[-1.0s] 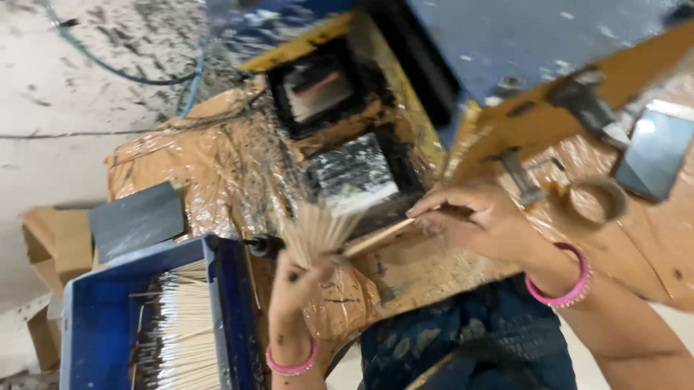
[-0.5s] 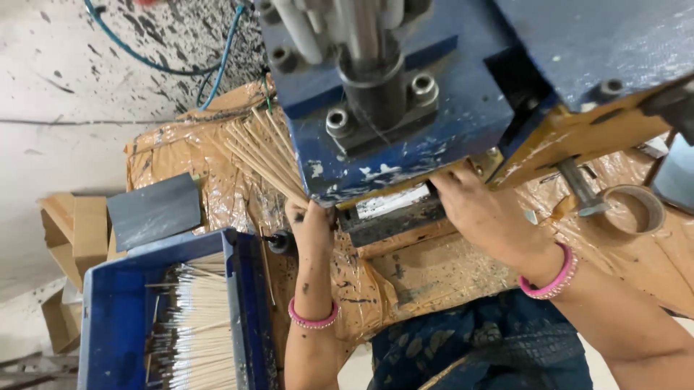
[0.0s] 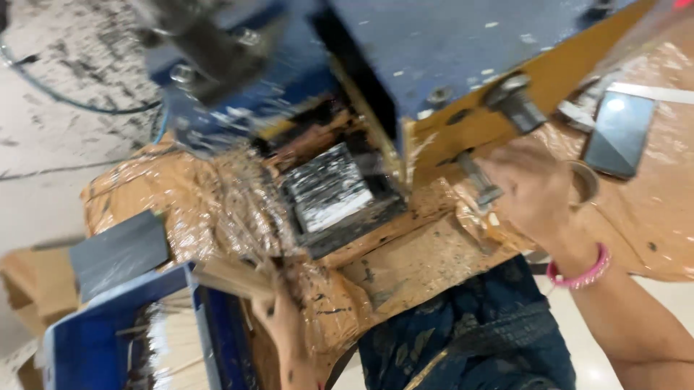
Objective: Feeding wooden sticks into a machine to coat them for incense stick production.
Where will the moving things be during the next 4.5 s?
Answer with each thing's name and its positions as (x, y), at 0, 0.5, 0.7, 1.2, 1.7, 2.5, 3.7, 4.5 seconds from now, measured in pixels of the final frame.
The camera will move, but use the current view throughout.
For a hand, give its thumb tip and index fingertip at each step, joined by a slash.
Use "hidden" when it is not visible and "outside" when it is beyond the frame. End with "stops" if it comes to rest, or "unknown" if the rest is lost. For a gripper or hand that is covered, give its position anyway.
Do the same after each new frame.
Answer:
bundle of wooden sticks: (239, 277) (281, 262) (210, 216) (228, 197) (250, 289) (245, 193) (236, 235) (230, 246)
single wooden stick: hidden (369, 247) (316, 211) (326, 194) hidden hidden hidden hidden
left hand: (281, 271)/(285, 266) (326, 279)/(331, 277) (268, 224)/(277, 221) (280, 209)/(282, 223) (288, 283)/(297, 284) (287, 211)/(291, 219) (273, 247)/(278, 252) (268, 249)/(266, 236)
right hand: (488, 169)/(489, 165) (407, 238)/(395, 229) (384, 200)/(358, 199) (388, 181)/(369, 164) (489, 154)/(491, 144) (401, 197)/(381, 172) (387, 214)/(366, 206) (415, 191)/(396, 183)

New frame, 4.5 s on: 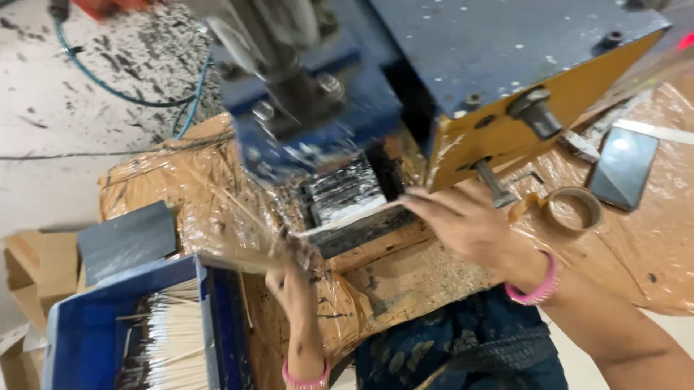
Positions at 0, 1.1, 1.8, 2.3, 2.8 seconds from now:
bundle of wooden sticks: (247, 241) (254, 196) (264, 296) (238, 216) (256, 187)
left hand: (284, 247)/(282, 235) (299, 211)/(300, 218) (298, 293)/(306, 287) (283, 237)/(285, 244) (301, 201)/(303, 214)
right hand: (434, 201)/(417, 192) (410, 197)/(384, 172) (495, 175)/(505, 173) (388, 210)/(366, 203) (416, 189)/(407, 177)

